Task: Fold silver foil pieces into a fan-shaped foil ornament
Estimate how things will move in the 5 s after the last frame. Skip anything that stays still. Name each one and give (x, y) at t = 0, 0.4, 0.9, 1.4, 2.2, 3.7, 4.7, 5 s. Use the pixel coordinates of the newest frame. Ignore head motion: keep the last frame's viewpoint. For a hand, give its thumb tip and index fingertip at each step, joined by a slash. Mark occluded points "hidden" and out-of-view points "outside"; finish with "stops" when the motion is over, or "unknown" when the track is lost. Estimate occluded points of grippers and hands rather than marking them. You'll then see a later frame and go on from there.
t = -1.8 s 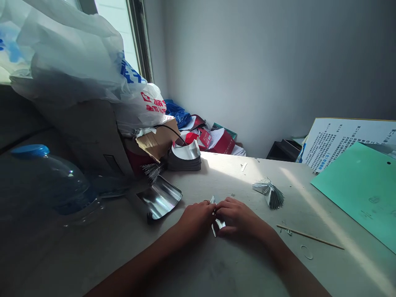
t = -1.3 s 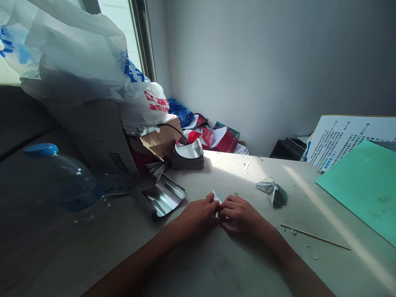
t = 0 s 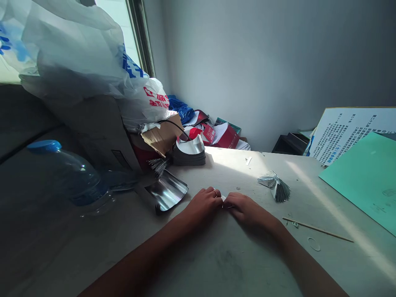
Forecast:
small folded silver foil piece: (223, 200) (224, 200) (222, 199) (224, 200) (225, 202) (224, 199) (231, 210) (234, 219)
right hand: (230, 209)/(225, 212) (233, 207)/(232, 207) (229, 201)/(236, 204) (231, 201)/(237, 204) (234, 203)/(238, 205) (229, 201)/(228, 205) (230, 195)/(228, 191) (231, 202)/(230, 199)

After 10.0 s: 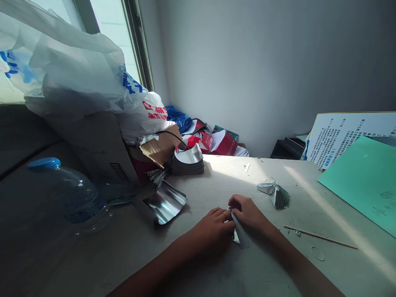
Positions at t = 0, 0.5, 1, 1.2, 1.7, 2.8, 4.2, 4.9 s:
small folded silver foil piece: (239, 230) (239, 231) (239, 230) (239, 230) (238, 229) (227, 218) (225, 211) (223, 214)
left hand: (229, 235)/(233, 236) (229, 237)/(234, 235) (231, 237)/(235, 236) (231, 237)/(234, 234) (231, 237)/(232, 231) (222, 221)/(229, 215) (221, 212)/(219, 213) (219, 213)/(219, 215)
right hand: (236, 211)/(231, 209) (235, 210)/(230, 208) (236, 209)/(231, 206) (236, 209)/(231, 207) (232, 204)/(228, 207) (232, 234)/(224, 217) (232, 219)/(226, 215) (230, 219)/(227, 223)

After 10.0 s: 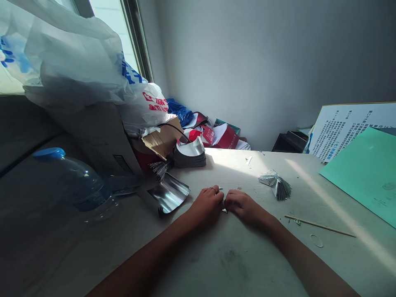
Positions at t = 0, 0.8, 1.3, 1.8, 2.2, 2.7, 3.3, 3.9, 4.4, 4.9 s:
left hand: (222, 203)/(220, 204) (226, 206)/(222, 204) (226, 205)/(222, 204) (226, 209)/(222, 206) (224, 215)/(224, 214) (225, 212)/(225, 216) (227, 219)/(227, 219) (223, 212)/(222, 217) (222, 213)/(223, 215) (222, 213)/(224, 213)
right hand: (228, 206)/(228, 210) (226, 206)/(229, 205) (230, 202)/(227, 205) (231, 198)/(226, 199) (230, 199)/(224, 200) (231, 199)/(226, 200) (233, 201)/(228, 201) stops

